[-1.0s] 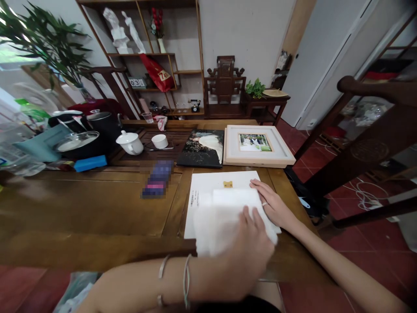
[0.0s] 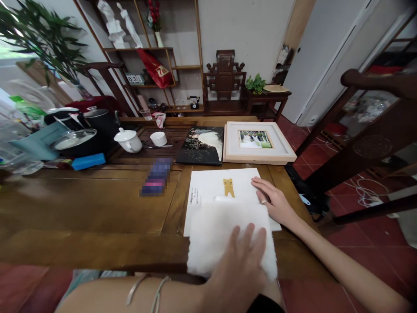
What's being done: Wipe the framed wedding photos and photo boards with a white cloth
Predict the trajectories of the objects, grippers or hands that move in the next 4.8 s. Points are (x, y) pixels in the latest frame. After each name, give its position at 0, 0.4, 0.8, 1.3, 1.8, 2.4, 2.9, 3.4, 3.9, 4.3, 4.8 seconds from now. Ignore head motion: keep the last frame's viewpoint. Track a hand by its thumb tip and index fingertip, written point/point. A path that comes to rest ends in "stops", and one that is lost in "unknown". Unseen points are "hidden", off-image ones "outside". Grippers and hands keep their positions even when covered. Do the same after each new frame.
white cloth: (229, 239) (198, 187) (196, 222) (188, 199) (192, 190) (198, 229) (209, 186) (216, 209) (233, 177) (228, 175) (191, 208)
left hand: (265, 268)/(258, 262) (207, 204)/(212, 203) (209, 244)/(211, 239) (202, 217)/(204, 216) (205, 206)/(207, 207) (216, 249)/(217, 248) (234, 203)/(233, 197) (236, 231)/(235, 227) (247, 186)/(248, 187) (243, 182)/(242, 184) (204, 227)/(204, 229)

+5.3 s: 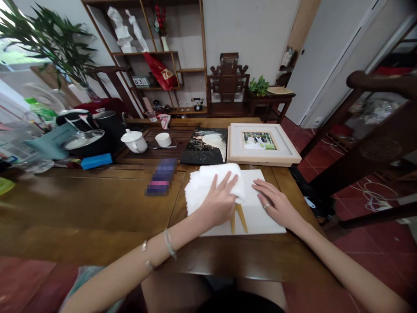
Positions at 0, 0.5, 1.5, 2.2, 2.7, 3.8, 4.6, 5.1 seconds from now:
white cloth: (212, 187) (241, 237) (194, 187) (206, 187) (233, 243) (175, 217) (168, 228) (170, 227)
white photo board with yellow stand: (237, 203) (237, 203) (237, 203) (237, 203) (237, 203) (231, 203) (244, 210) (247, 208)
left hand: (230, 202)/(231, 202) (278, 273)/(270, 259) (210, 200)/(213, 205) (228, 198)/(229, 197) (266, 274)/(260, 262) (188, 242)/(196, 249) (167, 256)/(177, 256) (210, 266)/(202, 235)
right hand: (260, 195)/(251, 187) (263, 197)/(251, 187) (263, 196)/(251, 187) (263, 196)/(251, 187) (262, 194)/(252, 185) (240, 237)/(231, 202) (266, 232)/(244, 230) (269, 232)/(247, 229)

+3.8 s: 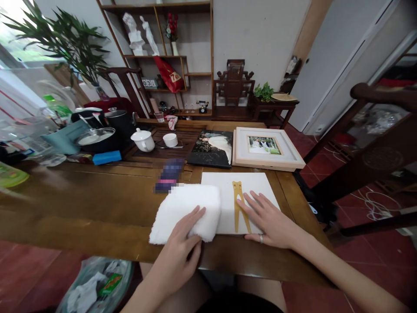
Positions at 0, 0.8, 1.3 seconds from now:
white cloth: (186, 213) (179, 223) (181, 222)
white photo board with yellow stand: (240, 202) (252, 209) (255, 208)
left hand: (197, 238)/(204, 245) (177, 250)/(185, 251) (219, 260)/(209, 233)
right hand: (246, 237)/(237, 203) (271, 233)/(249, 230) (273, 233)/(253, 229)

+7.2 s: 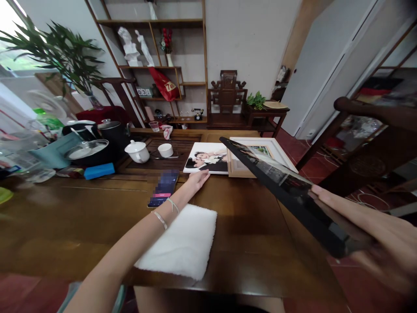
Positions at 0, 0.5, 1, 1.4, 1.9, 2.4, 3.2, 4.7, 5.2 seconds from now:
white cloth: (182, 241) (182, 241) (182, 241) (182, 241) (182, 241) (182, 241) (178, 232) (198, 225) (197, 210)
black wedding photo board: (283, 190) (266, 212) (252, 229) (247, 262) (293, 265) (283, 248) (274, 232) (238, 221) (235, 215)
left hand: (204, 163)/(206, 164) (230, 188)/(234, 182) (224, 198)/(226, 190) (226, 223)/(230, 209) (202, 207)/(216, 210) (176, 269)/(186, 257) (174, 272)/(182, 269) (204, 247)/(211, 247) (204, 247)/(209, 255)
right hand: (338, 230)/(325, 200) (301, 256)/(276, 235) (299, 180)/(295, 152) (279, 206)/(261, 190) (334, 239)/(320, 217) unknown

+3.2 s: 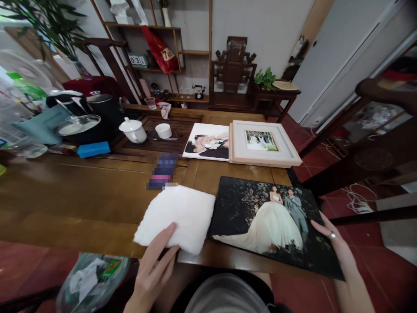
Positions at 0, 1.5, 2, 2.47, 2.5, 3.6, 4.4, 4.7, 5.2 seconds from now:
white cloth: (177, 217) (198, 212) (197, 196) (202, 204) (203, 206) (201, 214) (203, 181) (203, 206) (203, 182)
black wedding photo board: (270, 219) (237, 207) (234, 201) (235, 201) (236, 202) (232, 203) stops
left hand: (173, 248)/(181, 246) (202, 228)/(209, 229) (202, 228)/(207, 236) (204, 227)/(208, 234) (204, 227)/(208, 234) (205, 226)/(210, 226) (212, 195)/(218, 188) (210, 223)/(218, 219) (211, 197)/(218, 190)
right hand: (311, 219)/(310, 206) (269, 199)/(275, 206) (271, 193)/(275, 205) (275, 193)/(273, 193) (275, 194)/(273, 192) (261, 205)/(256, 192) (262, 205)/(256, 192) (260, 205)/(256, 191) (261, 202)/(259, 193)

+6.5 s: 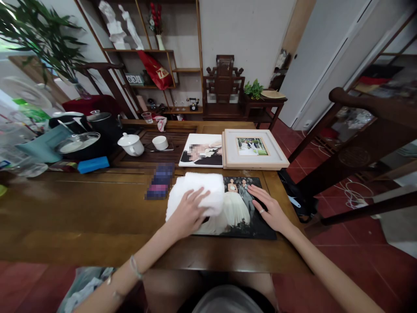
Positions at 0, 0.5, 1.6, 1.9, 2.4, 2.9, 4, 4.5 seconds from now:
white cloth: (195, 197) (198, 190) (196, 188) (199, 237) (201, 190) (211, 208) (222, 203) (222, 194)
left hand: (204, 216)/(210, 213) (208, 210)/(211, 204) (204, 202)/(210, 197) (205, 264)/(206, 261) (214, 204)/(218, 198) (220, 230)/(226, 222) (235, 225)/(238, 220) (239, 211)/(240, 203)

